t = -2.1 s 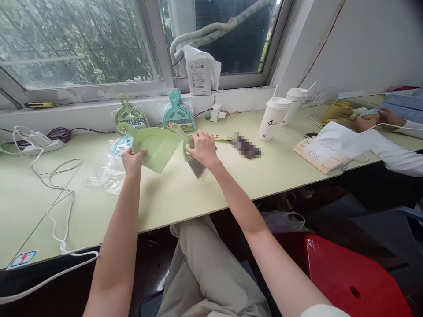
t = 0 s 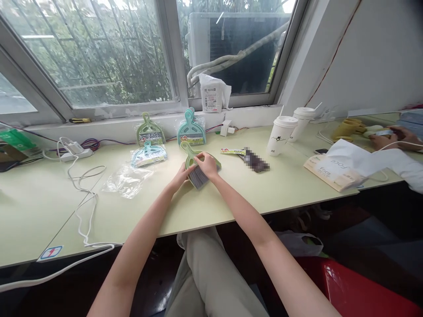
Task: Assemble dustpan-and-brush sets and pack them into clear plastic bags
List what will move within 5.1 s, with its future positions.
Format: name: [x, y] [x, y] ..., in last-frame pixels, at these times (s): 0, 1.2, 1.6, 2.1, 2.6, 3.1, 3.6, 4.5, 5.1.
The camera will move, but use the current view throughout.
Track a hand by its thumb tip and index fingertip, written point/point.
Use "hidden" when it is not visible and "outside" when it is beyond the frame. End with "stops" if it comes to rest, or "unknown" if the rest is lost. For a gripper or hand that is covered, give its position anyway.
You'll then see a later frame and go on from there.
green dustpan: [200, 166] [187, 163] [185, 160] [189, 157] [198, 154] [187, 170] [186, 169] [188, 154] [189, 150]
green hand brush: [196, 169] [185, 164] [182, 161] [188, 158] [197, 154] [185, 169] [184, 168] [186, 155] [188, 150]
colorful label card: [232, 151] [197, 154] [189, 166] [192, 160] [200, 157] [191, 170] [189, 168] [189, 158] [192, 156]
clear plastic bag: [126, 181] [126, 181] [126, 181] [126, 181] [144, 174] [145, 167] [156, 161] [181, 148] [185, 147]
left hand: [194, 165]/[191, 157] [179, 158]/[179, 160] [184, 166]/[179, 158] [177, 160]/[174, 156] [164, 175]/[168, 170] [158, 170]/[162, 169] [164, 163]/[167, 162] [178, 158]/[180, 155] [184, 160]/[185, 154]
right hand: [197, 156]/[197, 157] [198, 155]/[198, 149] [187, 166]/[190, 156] [195, 160]/[198, 159] [204, 158]/[206, 155] [196, 167]/[196, 163] [193, 167]/[194, 164] [192, 158]/[195, 157] [194, 156]/[199, 152]

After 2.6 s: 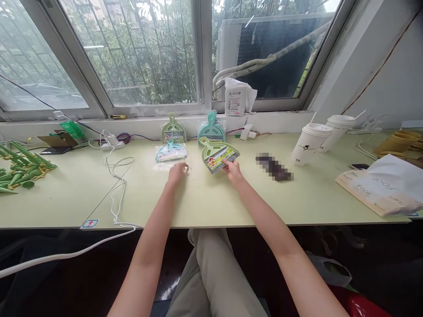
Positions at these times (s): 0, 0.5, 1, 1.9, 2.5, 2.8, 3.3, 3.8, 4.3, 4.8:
green dustpan: [217, 155] [205, 169] [204, 168] [208, 154] [210, 150] [216, 147] [196, 151] [200, 157] [205, 159] [205, 159]
green hand brush: [216, 155] [204, 168] [203, 167] [207, 154] [209, 150] [215, 146] [195, 150] [199, 156] [204, 158] [205, 158]
colorful label card: [220, 158] [210, 169] [208, 168] [211, 158] [213, 156] [218, 152] [199, 154] [202, 160] [205, 163] [206, 163]
clear plastic bag: [167, 168] [168, 162] [179, 157] [204, 147] [208, 146] [215, 145] [197, 151] [200, 157] [205, 159] [205, 159]
left hand: [184, 171]/[187, 168] [178, 166]/[181, 165] [185, 160]/[188, 160] [199, 157]/[200, 154] [205, 159]/[205, 154] [211, 162]/[214, 157] [192, 159]/[191, 155] [191, 165]/[192, 161] [197, 168]/[197, 167] [194, 160]/[200, 163]
right hand: [222, 160]/[225, 157] [214, 167]/[214, 164] [211, 167]/[213, 164] [212, 158]/[215, 157] [214, 156]/[219, 153] [219, 154]/[224, 149] [222, 160]/[218, 155] [221, 159]/[219, 159] [223, 158]/[224, 160] [222, 162]/[221, 157]

